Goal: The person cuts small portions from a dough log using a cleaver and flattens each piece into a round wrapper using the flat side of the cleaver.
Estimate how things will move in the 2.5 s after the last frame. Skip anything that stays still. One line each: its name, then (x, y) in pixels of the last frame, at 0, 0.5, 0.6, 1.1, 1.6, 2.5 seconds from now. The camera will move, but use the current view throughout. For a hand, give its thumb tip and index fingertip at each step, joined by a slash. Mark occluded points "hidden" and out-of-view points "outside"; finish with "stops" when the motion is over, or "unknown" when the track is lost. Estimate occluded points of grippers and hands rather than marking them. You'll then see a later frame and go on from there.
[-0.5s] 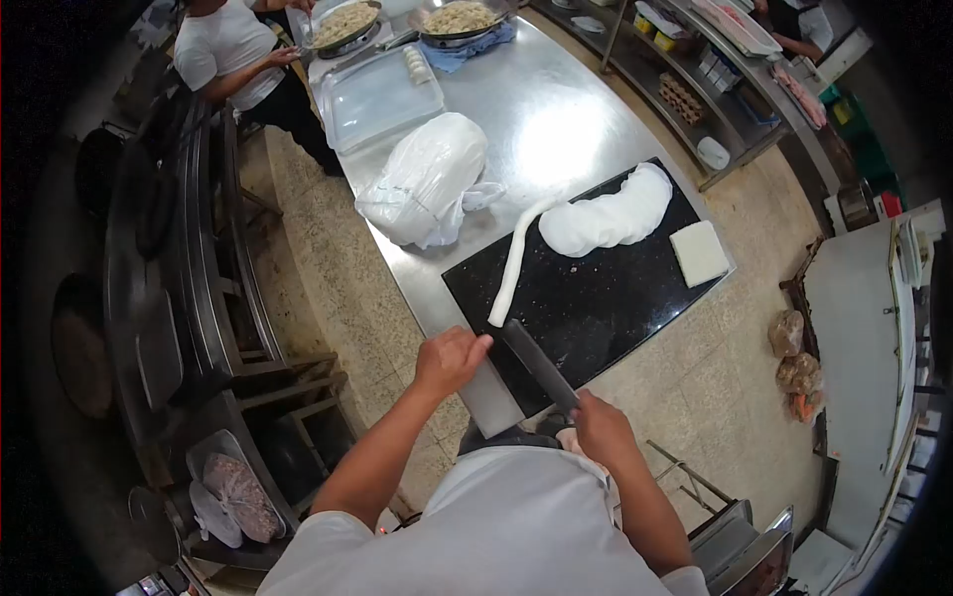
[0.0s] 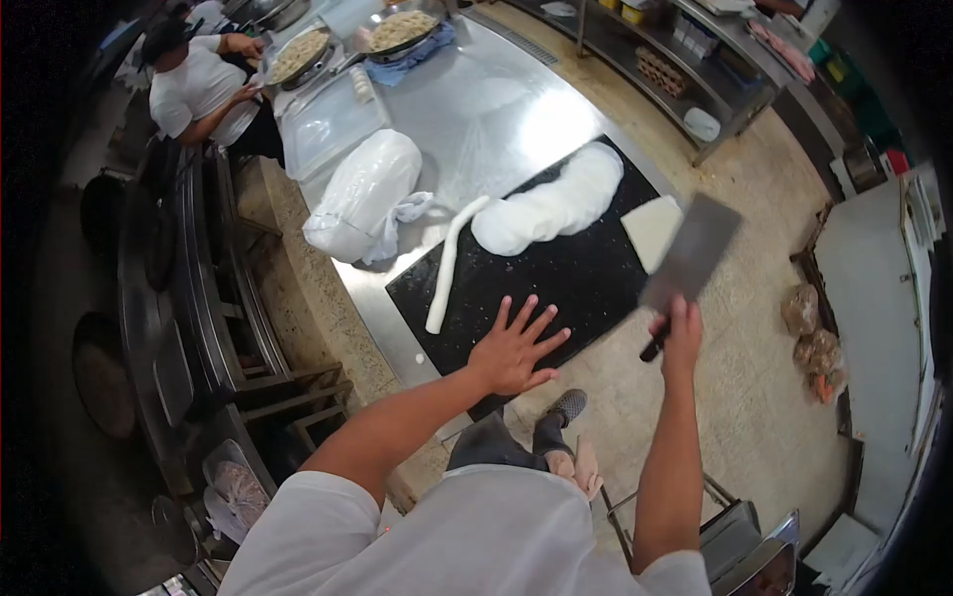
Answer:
steel cleaver with black handle: (689, 261) (511, 401) (524, 389) (533, 381) (543, 378) (535, 403)
small white dough piece: hidden hidden hidden hidden (501, 380) (506, 342)
left hand: (557, 369)/(567, 327) (541, 391)/(565, 355) (546, 387)/(570, 352) (540, 401)/(572, 375) (557, 389)/(587, 362) (556, 405)/(584, 374)
right hand: (679, 293)/(669, 303) (533, 412)/(547, 409) (540, 402)/(553, 404) (536, 413)/(561, 390) (545, 408)/(576, 384) (536, 430)/(565, 407)

